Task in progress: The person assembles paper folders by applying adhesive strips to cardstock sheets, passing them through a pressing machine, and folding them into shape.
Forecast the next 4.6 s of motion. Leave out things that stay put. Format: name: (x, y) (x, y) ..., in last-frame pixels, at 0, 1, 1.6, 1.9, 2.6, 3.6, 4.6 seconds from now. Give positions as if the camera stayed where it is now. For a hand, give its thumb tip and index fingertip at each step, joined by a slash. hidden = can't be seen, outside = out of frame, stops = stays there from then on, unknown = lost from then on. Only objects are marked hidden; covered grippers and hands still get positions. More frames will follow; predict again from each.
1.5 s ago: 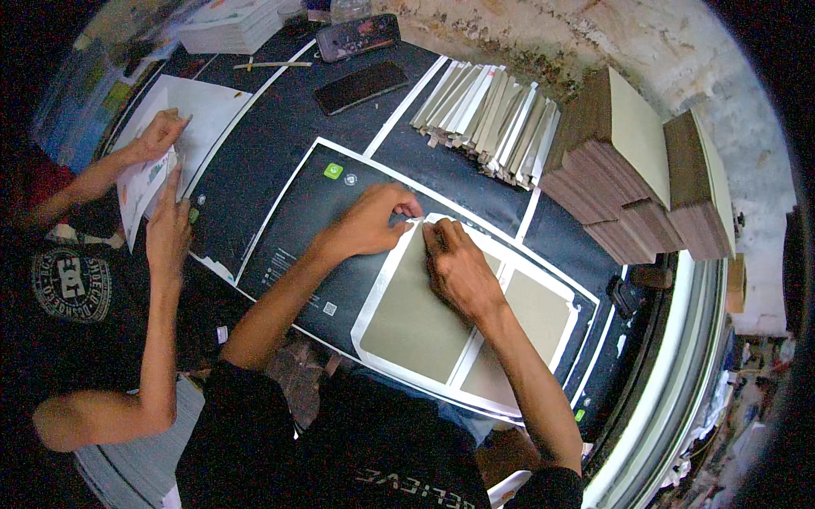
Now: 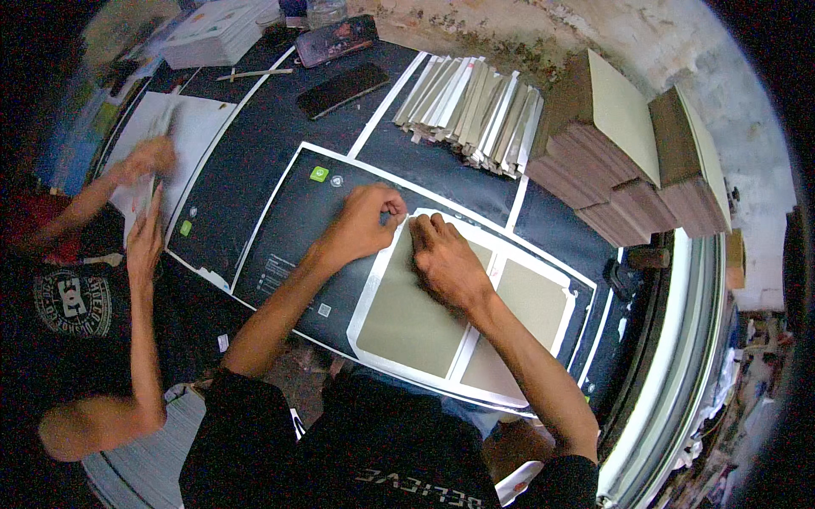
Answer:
left hand: (397, 218)/(400, 210) (408, 255)/(394, 189) (406, 256)/(412, 209) (409, 255)/(415, 206) (405, 259)/(409, 211) (507, 298)/(510, 298) (479, 309)/(485, 275)
right hand: (425, 254)/(422, 241) (425, 232)/(414, 216) (439, 260)/(429, 236) (434, 261)/(428, 228) (428, 274)/(430, 258) (473, 360)/(518, 314) (508, 315)/(575, 272)

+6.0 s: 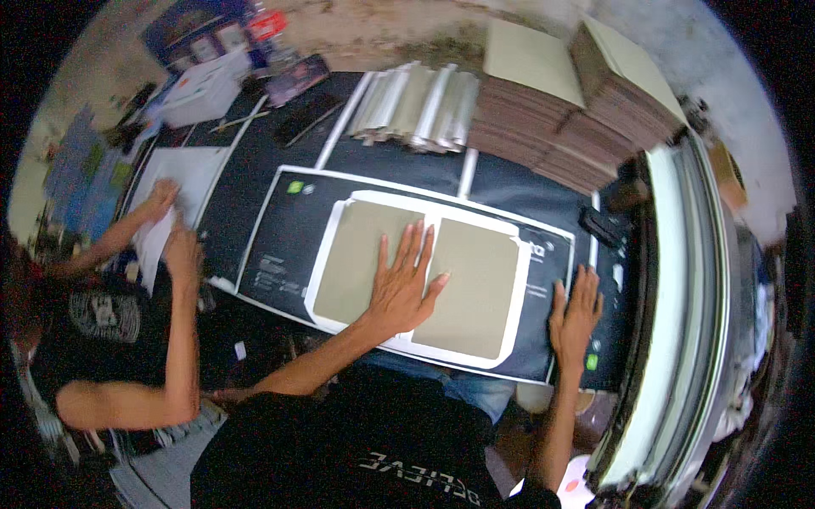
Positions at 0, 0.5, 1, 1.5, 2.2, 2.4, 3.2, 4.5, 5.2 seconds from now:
white cover with two grey boards: (418, 276) (367, 270) (297, 253) (189, 222) stops
smartphone in a dark case: (297, 79) (297, 79) (297, 79) (297, 79) (297, 79) (297, 80) (298, 85) (305, 89) (307, 92)
left hand: (442, 277)/(428, 229) (382, 259)/(369, 218) (314, 238)/(305, 203) (370, 125)/(356, 108) (346, 80)/(319, 66) (322, 85)/(290, 67) (294, 116)/(268, 86) (309, 110)/(271, 90) (301, 93)/(266, 85)

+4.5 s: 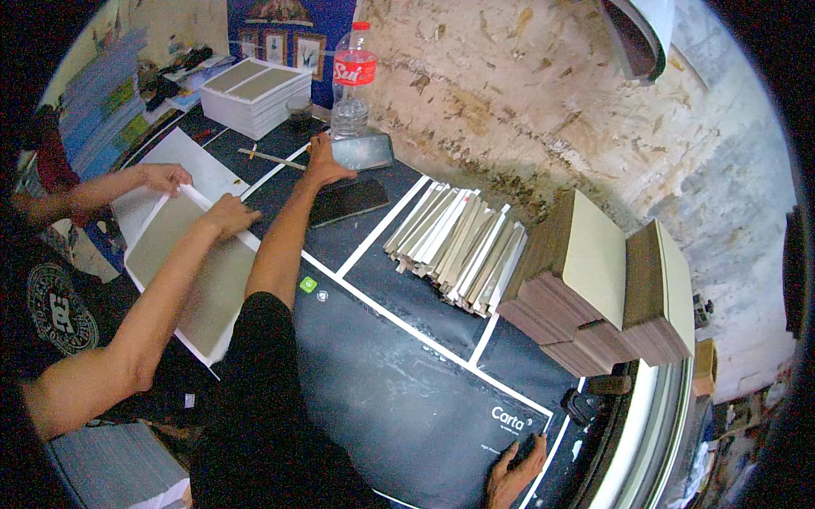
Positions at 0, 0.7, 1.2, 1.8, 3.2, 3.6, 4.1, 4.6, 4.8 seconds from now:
left hand: (352, 177)/(327, 135) (353, 156)/(325, 128) (492, 351)/(484, 344) (516, 400)/(494, 408) (508, 376)/(497, 369) (532, 381)/(537, 385) (527, 379)/(524, 382) (522, 365)/(520, 356) (525, 370)/(524, 358)
right hand: (517, 447)/(541, 434) (528, 455)/(536, 453) (528, 452)/(543, 443) (463, 455)/(501, 439) (499, 485)/(541, 484) (538, 396)/(555, 385) (558, 386)/(549, 370) (510, 381)/(533, 354) (508, 378)/(537, 352)

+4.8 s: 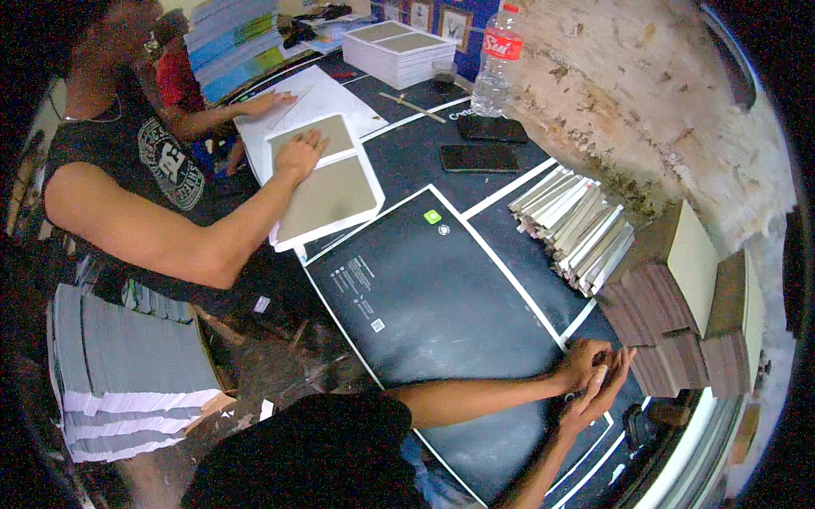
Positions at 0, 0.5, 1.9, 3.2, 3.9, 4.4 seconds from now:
left hand: (612, 367)/(611, 356) (613, 366)/(613, 359) (601, 332)/(592, 341) (598, 341)/(584, 344) unknown
right hand: (605, 369)/(631, 351) (608, 369)/(630, 354) (549, 448)/(557, 449) outside unknown

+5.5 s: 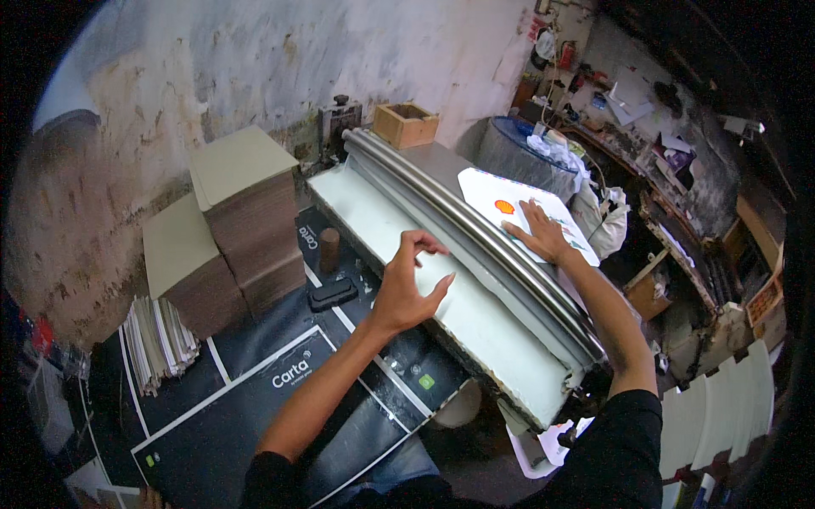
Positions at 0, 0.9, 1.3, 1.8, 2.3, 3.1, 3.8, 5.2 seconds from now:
white printed sheet with orange logo: (526, 219) (524, 222) (523, 224) (496, 252) (425, 284) (300, 405) (281, 430) (295, 425)
left hand: (451, 276)/(431, 239) (469, 271)/(478, 248) (475, 265)/(486, 252) (439, 288)/(446, 279) (303, 355)/(271, 357) (239, 449)/(218, 420) (253, 474)/(230, 437) (332, 464)/(313, 425)

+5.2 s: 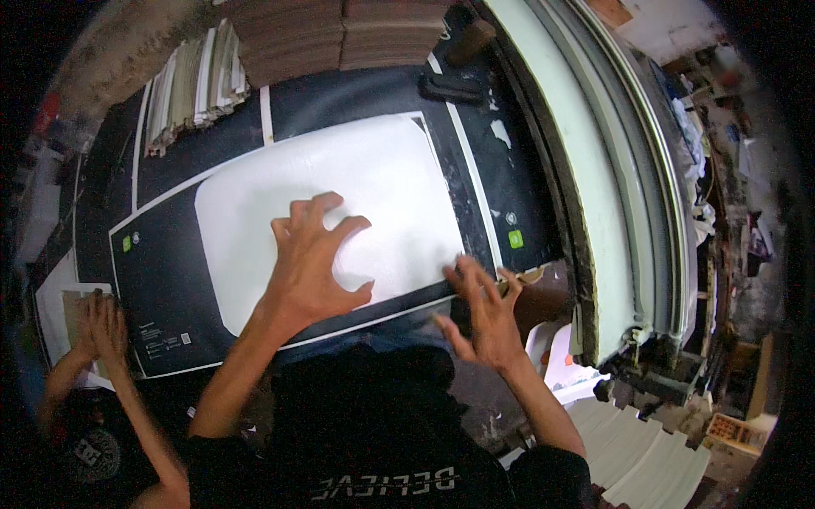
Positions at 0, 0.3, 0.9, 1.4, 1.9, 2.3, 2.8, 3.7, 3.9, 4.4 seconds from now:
white printed sheet with orange logo: (334, 223) (325, 218) (311, 228) (324, 221) stops
grey cardboard panel: outside outside outside outside outside outside (157, 200) (264, 241) stops
left hand: (362, 291)/(362, 229) (366, 286)/(367, 226) (354, 293)/(342, 247) (299, 322)/(277, 277) (301, 320)/(281, 264) (302, 316)/(266, 254) (194, 236)/(145, 207) (289, 299)/(217, 250) stops
right hand: (439, 319)/(458, 266) (437, 219)/(454, 165) (331, 178)/(307, 119) (235, 239)/(212, 204) (265, 122)/(224, 43) outside (227, 103)/(186, 41) (321, 265)/(336, 250) stops

